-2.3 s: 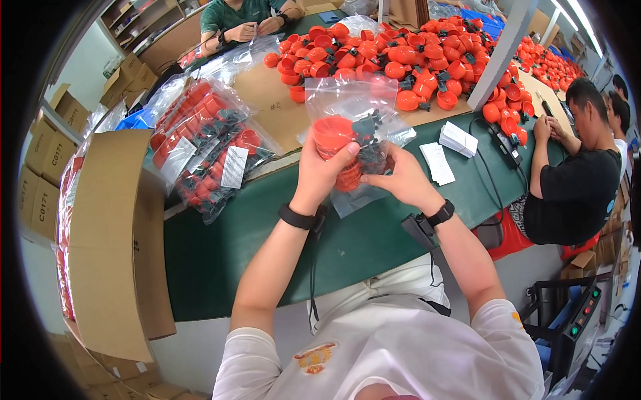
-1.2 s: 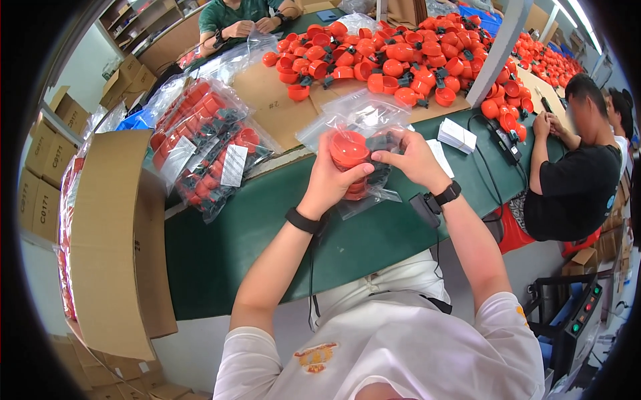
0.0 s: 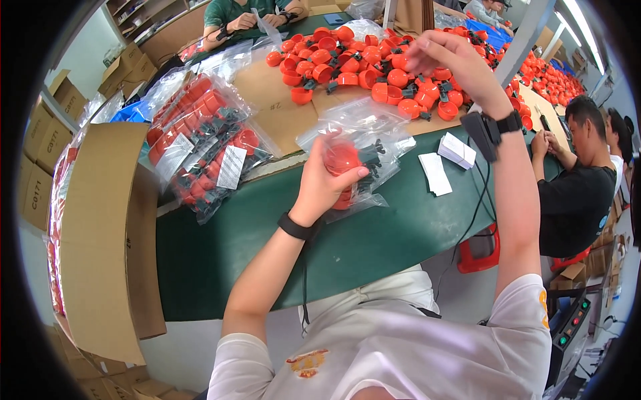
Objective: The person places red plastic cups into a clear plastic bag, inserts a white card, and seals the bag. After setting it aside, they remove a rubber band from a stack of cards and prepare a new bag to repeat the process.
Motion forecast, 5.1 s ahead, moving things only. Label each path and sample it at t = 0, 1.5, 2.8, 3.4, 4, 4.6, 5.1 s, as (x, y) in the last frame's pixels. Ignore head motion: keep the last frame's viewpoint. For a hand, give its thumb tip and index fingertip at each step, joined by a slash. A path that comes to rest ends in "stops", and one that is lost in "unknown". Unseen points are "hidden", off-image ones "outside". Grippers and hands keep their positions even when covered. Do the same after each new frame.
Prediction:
red plastic cup with black valve: (418, 58) (366, 148) (354, 153) (347, 152) (342, 152) (334, 163) (330, 156)
red plastic cup with black valve: (448, 110) (448, 110) (448, 110) (448, 110) (448, 110) (446, 109) (401, 143)
left hand: (366, 172)/(339, 133) (384, 181)/(355, 134) (373, 165)/(354, 143) (364, 159)/(351, 141) (371, 165)/(349, 135) (357, 167)/(331, 135) (350, 159)/(327, 129)
right hand: (418, 45)/(409, 55) (395, 131)/(401, 129) (385, 119)/(380, 114) (382, 156)/(363, 144) (377, 175)/(356, 172) (448, 107)/(449, 101) (392, 144)/(406, 146)

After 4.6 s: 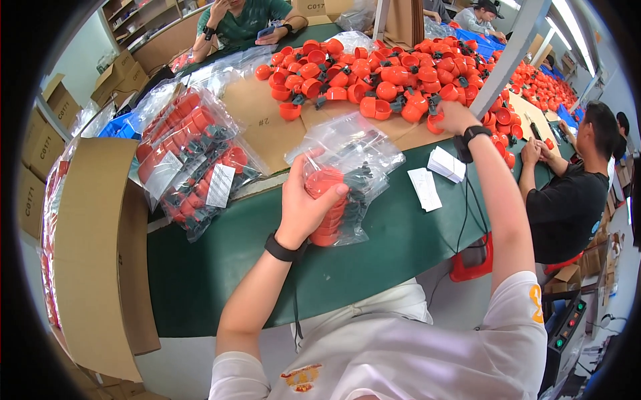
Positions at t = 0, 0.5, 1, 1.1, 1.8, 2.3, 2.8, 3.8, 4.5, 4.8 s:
clear plastic bag of stacked red cups: (335, 195) (332, 193) (328, 190) (330, 190) (335, 195) (349, 194) (346, 194) (328, 176) (314, 170) (319, 167)
red plastic cup with black valve: (437, 122) (391, 159) (380, 173) (379, 175) (417, 150) (375, 173) (340, 167) (315, 156) (292, 149) (295, 147)
left hand: (347, 186)/(321, 153) (340, 179)/(317, 147) (338, 174)/(315, 143) (340, 175)/(317, 143) (358, 194)/(333, 150) (369, 204)/(346, 155) (357, 181)/(344, 155) (334, 160)/(315, 132) (295, 140)/(293, 128) (311, 150)/(296, 126)
right hand: (439, 120)/(440, 114) (383, 160)/(397, 161) (388, 200)/(388, 165) (392, 200)/(394, 172) (460, 172)/(458, 153) (412, 176)/(404, 156) (371, 168)/(368, 156) (357, 169)/(338, 137) (335, 189)/(343, 171) (337, 185)/(346, 178)

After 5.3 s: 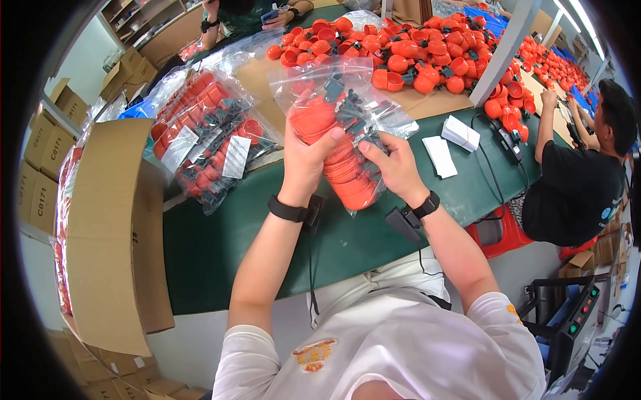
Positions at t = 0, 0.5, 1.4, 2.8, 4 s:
red plastic cup with black valve: (312, 117) (327, 125) (321, 130) (338, 126) (332, 128)
left hand: (342, 129)/(311, 94) (366, 148)/(323, 104) (361, 149)/(319, 111) (371, 146)/(334, 107) (360, 141)/(320, 98)
right hand: (359, 144)/(358, 144) (354, 145)/(357, 119) (360, 141)/(365, 120) (356, 137)/(355, 125) (357, 131)/(360, 123)

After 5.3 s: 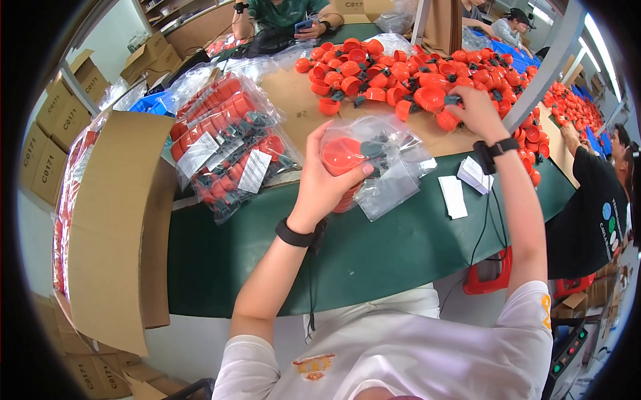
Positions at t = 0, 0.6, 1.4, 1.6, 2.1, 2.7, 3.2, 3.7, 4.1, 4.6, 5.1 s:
clear plastic bag of stacked red cups: (353, 163) (375, 169) (373, 165) (371, 174) (363, 166) (348, 158) (342, 155) (336, 151) (335, 148) (338, 154) (337, 156)
red plastic cup with black valve: (342, 154) (365, 167) hidden hidden hidden hidden hidden hidden hidden hidden hidden
red plastic cup with black valve: (431, 98) (419, 145) (381, 143) (372, 142) (354, 140) (334, 140) (320, 129) (316, 133) (318, 133) (328, 135) (322, 133)
left hand: (371, 169)/(334, 124) (391, 184)/(368, 142) (385, 172)/(362, 135) (382, 169)/(364, 136) (373, 161)/(353, 127) (357, 151)/(337, 122) (338, 137)/(329, 121) (342, 144)/(319, 120) (343, 147)/(317, 117) (351, 154)/(328, 116) (341, 148)/(321, 107)
right hand: (449, 109)/(451, 97) (443, 125)/(440, 114) (423, 145)/(408, 126) (411, 147)/(398, 128) (391, 138)/(381, 129) (378, 126)/(370, 101) (348, 163)/(354, 142) (355, 153)/(355, 135) (366, 127)/(363, 103) (381, 120)/(383, 110) (377, 109)/(381, 103)

